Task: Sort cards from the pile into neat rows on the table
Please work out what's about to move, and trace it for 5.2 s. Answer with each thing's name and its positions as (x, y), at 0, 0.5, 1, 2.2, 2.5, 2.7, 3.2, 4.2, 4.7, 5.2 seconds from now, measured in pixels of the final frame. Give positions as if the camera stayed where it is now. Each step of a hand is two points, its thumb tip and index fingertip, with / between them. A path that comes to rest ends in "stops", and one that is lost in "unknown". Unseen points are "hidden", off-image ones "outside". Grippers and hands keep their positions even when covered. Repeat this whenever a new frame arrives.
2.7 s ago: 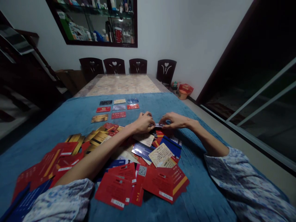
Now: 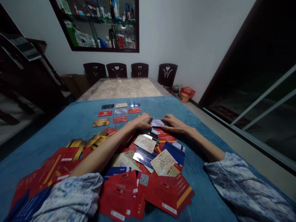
pale lavender card: (157, 123) (150, 119) (137, 114) (120, 111) (120, 111) (120, 111) (120, 111) stops
left hand: (151, 127)/(151, 124) (143, 123)/(144, 121) (131, 119)/(132, 118) (116, 115)/(118, 112) (115, 116)/(117, 114) (115, 116)/(117, 114) (114, 116)/(117, 114) (117, 121)/(121, 118) (119, 135)/(122, 133) (134, 146)/(128, 144)
right hand: (161, 127)/(158, 122) (154, 125)/(153, 120) (142, 119)/(142, 115) (126, 115)/(127, 112) (127, 115)/(127, 112) (127, 114)/(127, 112) (127, 114)/(127, 113) (133, 120)/(129, 119) (134, 132)/(130, 129) (137, 139)/(131, 136)

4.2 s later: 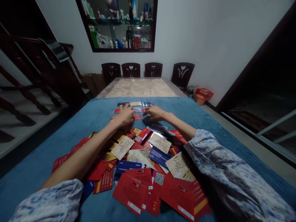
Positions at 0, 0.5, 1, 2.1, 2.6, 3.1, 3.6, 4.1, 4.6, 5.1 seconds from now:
red card with magnetic stripe: (144, 136) (144, 136) (145, 135) (146, 131) (144, 127) (143, 126) stops
left hand: (132, 117)/(135, 115) (134, 131)/(136, 130) (148, 144)/(142, 141) (142, 133)/(145, 132) (138, 127)/(142, 126) (133, 127)/(140, 123) (135, 130)/(140, 123) (136, 130)/(139, 120) stops
right hand: (147, 118)/(143, 117) (148, 130)/(144, 127) (151, 137)/(145, 134) (150, 130)/(148, 130) (150, 124)/(148, 125) (151, 124)/(146, 121) (151, 127)/(144, 120) (151, 125)/(144, 119) (150, 127)/(144, 119) (151, 128)/(147, 119)

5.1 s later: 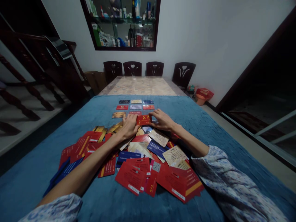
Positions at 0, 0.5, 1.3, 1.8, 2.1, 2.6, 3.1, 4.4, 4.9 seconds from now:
red card with magnetic stripe: (144, 120) (144, 120) (148, 113) (148, 108) stops
left hand: (138, 126)/(139, 118) (137, 126)/(139, 120) (140, 118)/(142, 114) (142, 114)/(144, 111) (143, 112)/(145, 109) (143, 110)/(145, 108) (144, 110)/(145, 109) (143, 111)/(145, 110) (138, 115)/(141, 114)
right hand: (150, 124)/(147, 116) (150, 125)/(148, 119) (152, 118)/(151, 114) (153, 114)/(152, 110) (153, 112)/(153, 109) (153, 111)/(153, 108) (154, 110)/(154, 109) (156, 110)/(153, 106) (154, 112)/(151, 113)

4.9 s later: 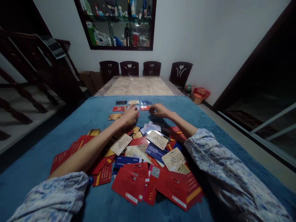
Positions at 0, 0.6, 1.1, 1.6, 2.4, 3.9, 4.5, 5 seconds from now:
cream card with printed text: (121, 144) (121, 144) (121, 144) (122, 145) (122, 134) (122, 128) (123, 129) (125, 127)
left hand: (136, 117)/(139, 116) (126, 128)/(129, 127) (119, 140)/(121, 140) (122, 153)/(121, 143) (116, 140)/(120, 140) (113, 133)/(117, 126) (116, 134)/(118, 124) (117, 134)/(120, 123)
right hand: (152, 113)/(149, 114) (138, 122)/(136, 124) (128, 138)/(125, 137) (128, 140)/(123, 141) (129, 134)/(126, 135) (130, 130)/(125, 123) (130, 131)/(125, 122) (131, 133)/(127, 123)

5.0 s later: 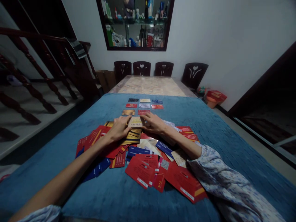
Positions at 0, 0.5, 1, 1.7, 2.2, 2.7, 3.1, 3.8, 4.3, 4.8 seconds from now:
cream card with printed text: (136, 122) (138, 121) (141, 116) (143, 108) (145, 105) (145, 101) (145, 100) stops
left hand: (130, 128)/(132, 118) (131, 126)/(134, 118) (136, 121)/(138, 116) (138, 113)/(140, 110) (139, 110)/(141, 107) (140, 107)/(142, 105) (140, 105)/(141, 104) stops
right hand: (142, 127)/(139, 118) (143, 126)/(141, 118) (147, 122)/(145, 116) (148, 114)/(148, 111) (150, 111)/(149, 107) (149, 108)/(150, 105) (149, 106)/(150, 104) (149, 103)/(149, 102) stops

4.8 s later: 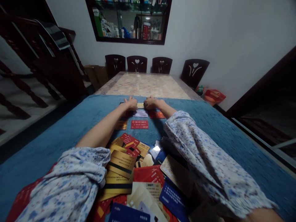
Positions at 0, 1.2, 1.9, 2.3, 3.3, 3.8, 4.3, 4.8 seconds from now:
cream card with printed text: (176, 175) (176, 175) (176, 175) (176, 175) (179, 171) (175, 162) (174, 157) (175, 155)
left hand: (136, 110)/(137, 108) (140, 113)/(142, 110) (152, 128)/(157, 122) (161, 140)/(165, 133) (174, 171)/(174, 158) (167, 156)/(167, 149) (166, 150)/(166, 144) (169, 158)/(170, 148)
right hand: (145, 107)/(144, 107) (157, 113)/(154, 109) (175, 131)/(171, 127) (180, 140)/(175, 136) (180, 155)/(175, 144) (177, 160)/(173, 149) (176, 158)/(169, 146) (178, 149)/(173, 147)

